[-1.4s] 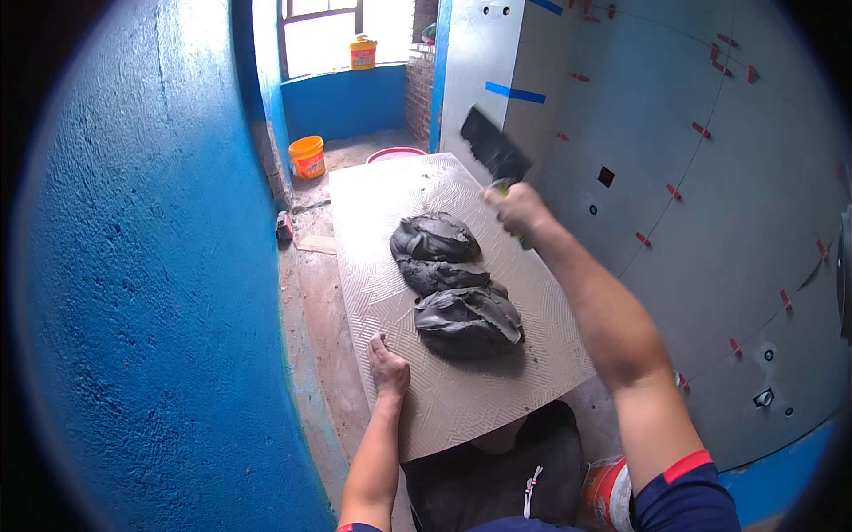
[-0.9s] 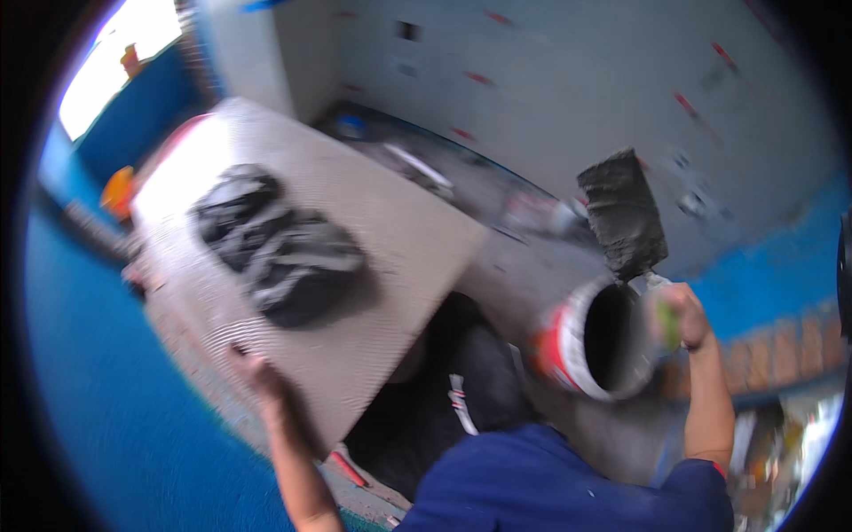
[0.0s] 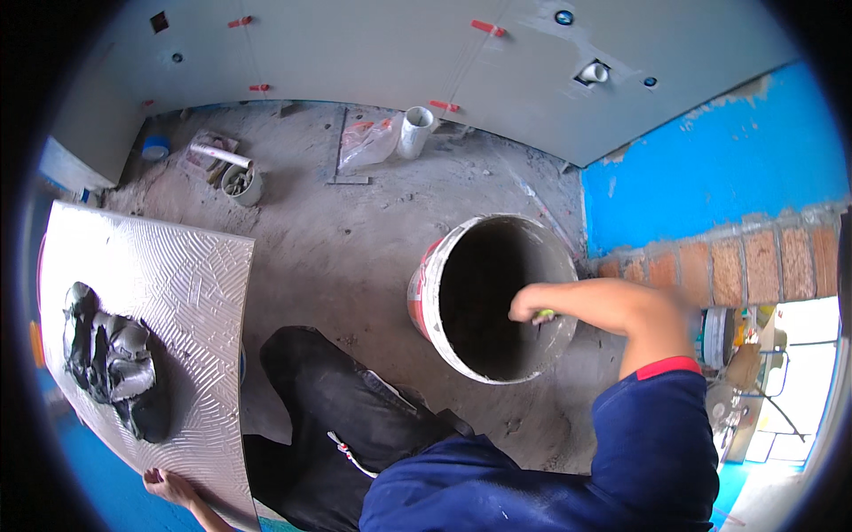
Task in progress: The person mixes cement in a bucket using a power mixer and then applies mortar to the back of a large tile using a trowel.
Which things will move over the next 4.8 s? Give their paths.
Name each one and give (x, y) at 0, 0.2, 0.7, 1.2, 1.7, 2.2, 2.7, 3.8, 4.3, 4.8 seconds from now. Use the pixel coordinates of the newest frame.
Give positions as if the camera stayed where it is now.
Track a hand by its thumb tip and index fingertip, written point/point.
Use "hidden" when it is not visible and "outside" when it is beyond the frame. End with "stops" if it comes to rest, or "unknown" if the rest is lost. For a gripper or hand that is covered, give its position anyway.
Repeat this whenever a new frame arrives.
trowel with green handle: (541, 319) (520, 346) (539, 264) (520, 309) (490, 299) (470, 298) (479, 302) hidden (213, 184) (491, 264)
left hand: (156, 471)/(145, 468) (156, 468)/(145, 465) (157, 467)/(143, 462) (157, 467)/(144, 463) (157, 467)/(145, 462) (158, 466)/(146, 461) (159, 462)/(146, 456) (170, 444)/(151, 444) (171, 443)/(151, 443) (160, 457)/(146, 452)
right hand: (520, 317)/(532, 323) (499, 334)/(505, 345) (519, 290)/(523, 286) (504, 317)/(521, 324) (473, 301)/(490, 298) (466, 299)/(482, 297) (496, 300)/(513, 304) (49, 335)/(58, 323) (328, 325)/(363, 333) (493, 280)/(502, 278)

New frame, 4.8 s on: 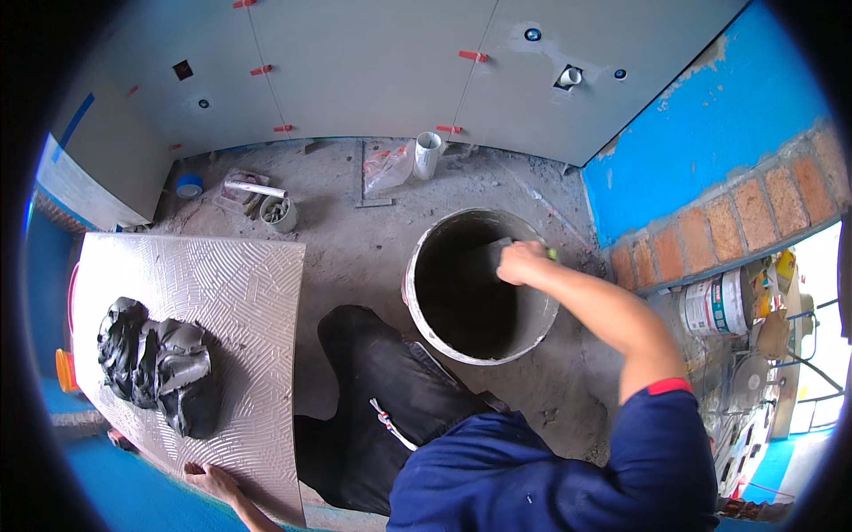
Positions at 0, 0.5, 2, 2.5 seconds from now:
trowel with green handle: (503, 255) (508, 264) (498, 268) (170, 165)
left hand: (201, 468)/(185, 463) (199, 473)/(185, 467) (209, 467)/(193, 464) (221, 441)/(199, 443)
right hand: (506, 268)/(515, 267) (485, 275)/(486, 274) (519, 264)/(527, 280) (213, 293)/(232, 267)

